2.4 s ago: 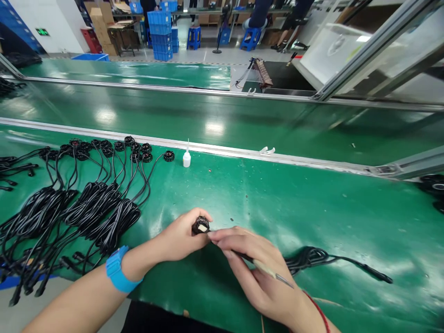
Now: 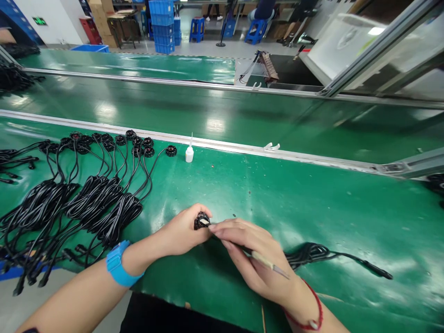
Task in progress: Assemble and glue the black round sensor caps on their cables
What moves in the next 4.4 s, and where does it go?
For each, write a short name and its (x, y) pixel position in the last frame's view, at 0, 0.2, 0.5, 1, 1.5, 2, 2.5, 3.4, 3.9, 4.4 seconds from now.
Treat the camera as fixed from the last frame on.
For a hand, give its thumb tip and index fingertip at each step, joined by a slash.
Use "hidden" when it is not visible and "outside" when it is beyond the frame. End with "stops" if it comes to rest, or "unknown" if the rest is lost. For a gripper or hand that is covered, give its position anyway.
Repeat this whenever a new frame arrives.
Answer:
small black-handled brush: (247, 252) (248, 264) (248, 263) (250, 253) (251, 241) (253, 232) (243, 249) (244, 235) (243, 242) (211, 247)
left hand: (213, 231)/(211, 220) (213, 234)/(211, 220) (212, 234)/(212, 221) (212, 234)/(213, 222) (212, 235)/(215, 227) (213, 233)/(213, 224) (211, 234)/(211, 224) (212, 234)/(212, 226) (212, 235)/(213, 227) (212, 243)/(213, 239)
right hand: (228, 241)/(214, 240) (230, 252)/(211, 249) (230, 252)/(211, 251) (230, 240)/(216, 239) (231, 235)/(219, 236) (232, 229)/(222, 227) (224, 240)/(211, 236) (225, 231)/(215, 227) (226, 236)/(214, 235) (210, 236)/(201, 241)

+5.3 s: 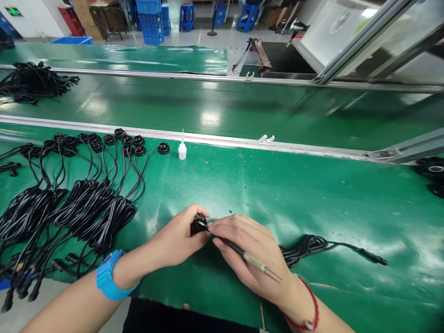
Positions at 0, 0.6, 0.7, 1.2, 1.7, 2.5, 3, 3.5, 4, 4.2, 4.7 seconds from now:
small black-handled brush: (240, 252) (207, 182) stops
black coiled cable with round sensor cap: (302, 247) (307, 248) (307, 247) (302, 246) (307, 246) (293, 269) (393, 232) outside (395, 260) stops
left hand: (209, 233)/(209, 222) (206, 232)/(208, 216) (207, 231)/(208, 215) (200, 229)/(203, 210) (188, 220)/(194, 204) (197, 216)/(197, 188) (195, 207)/(191, 189) (190, 202)/(184, 185) (191, 198)/(190, 201) (175, 220)/(173, 229) (95, 237)/(98, 227)
right hand: (217, 238)/(208, 235) (236, 214)/(219, 192) (231, 213)/(217, 200) (227, 217)/(214, 213) (243, 209)/(229, 207) (291, 268)/(278, 253) (395, 237)/(402, 231) outside (319, 272)/(314, 252) (279, 274)/(267, 256) (279, 271)/(265, 252)

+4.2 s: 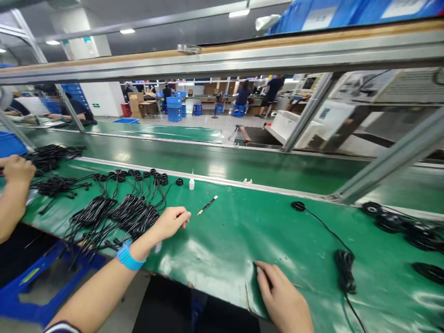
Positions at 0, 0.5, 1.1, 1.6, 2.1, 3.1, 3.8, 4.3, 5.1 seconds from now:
black coiled cable with round sensor cap: (148, 221) (146, 221) (147, 226) (166, 250) (224, 257) (265, 242) (260, 228) stops
left hand: (189, 214)/(187, 223) (138, 224)/(139, 221) (147, 210)/(147, 209) (163, 266)/(166, 246) (184, 249)/(191, 237) (197, 219)/(202, 211) (206, 213)/(209, 206) (202, 210)/(212, 216) (203, 212)/(213, 221)
right hand: (260, 272)/(255, 266) (260, 270)/(254, 265) (261, 269)/(254, 263) (255, 272)/(250, 268) (216, 255)/(214, 259) (212, 218)/(206, 216) (214, 217)/(211, 216) (215, 218)/(209, 214) (213, 220)/(207, 210)

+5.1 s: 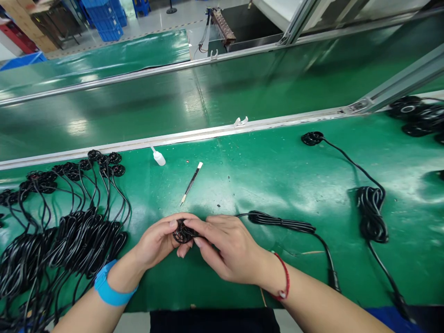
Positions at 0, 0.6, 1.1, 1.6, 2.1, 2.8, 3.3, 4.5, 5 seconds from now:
left hand: (180, 220)/(199, 223) (180, 221)/(200, 223) (181, 223)/(200, 226) (184, 226)/(199, 242) (182, 227)/(193, 216) (190, 229)/(190, 209) (190, 227)/(186, 208) (190, 227)/(188, 210) (192, 228)/(189, 211)
right hand: (199, 238)/(185, 225) (198, 240)/(183, 227) (201, 244)/(183, 236) (204, 255)/(192, 253) (202, 237)/(188, 227) (200, 226)/(203, 232) (195, 220)/(201, 230) stops

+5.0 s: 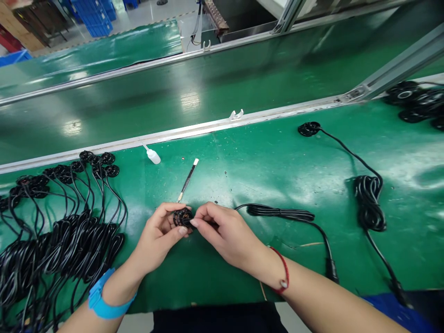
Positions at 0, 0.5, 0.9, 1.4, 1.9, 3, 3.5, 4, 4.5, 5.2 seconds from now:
right hand: (195, 218)/(198, 227) (194, 217)/(196, 226) (197, 220)/(201, 230) (197, 221)/(189, 223) (199, 223)/(189, 226) (201, 215)/(194, 220) (200, 220)/(198, 227) (199, 221)/(197, 228) (199, 220)/(194, 219) (199, 221)/(199, 229)

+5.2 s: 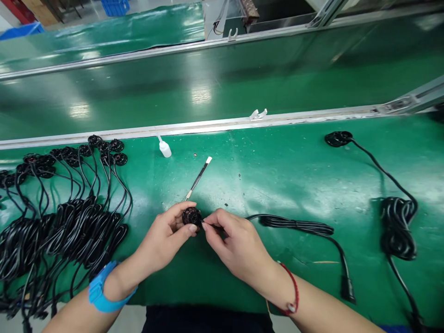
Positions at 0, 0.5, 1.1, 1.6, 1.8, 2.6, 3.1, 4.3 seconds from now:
black coiled cable with round sensor cap: (296, 225) (297, 226) (292, 227) (293, 229) (292, 228) (290, 227) (270, 234) (238, 242)
small white glue bottle: (164, 148) (164, 148) (164, 148) (164, 148) (164, 148) (164, 148) (164, 148) (237, 195)
left hand: (196, 226)/(197, 206) (195, 228)/(199, 208) (190, 226)/(196, 217) (192, 233)/(195, 219) (190, 237)/(194, 216) (192, 231)/(195, 223) (186, 221)/(187, 214) (182, 225)/(183, 213)
right hand: (209, 223)/(208, 232) (208, 227)/(209, 235) (201, 233)/(206, 237) (203, 231)/(207, 244) (202, 228)/(207, 242) (200, 232)/(202, 243) (203, 252)/(186, 250) (245, 193)/(238, 188)

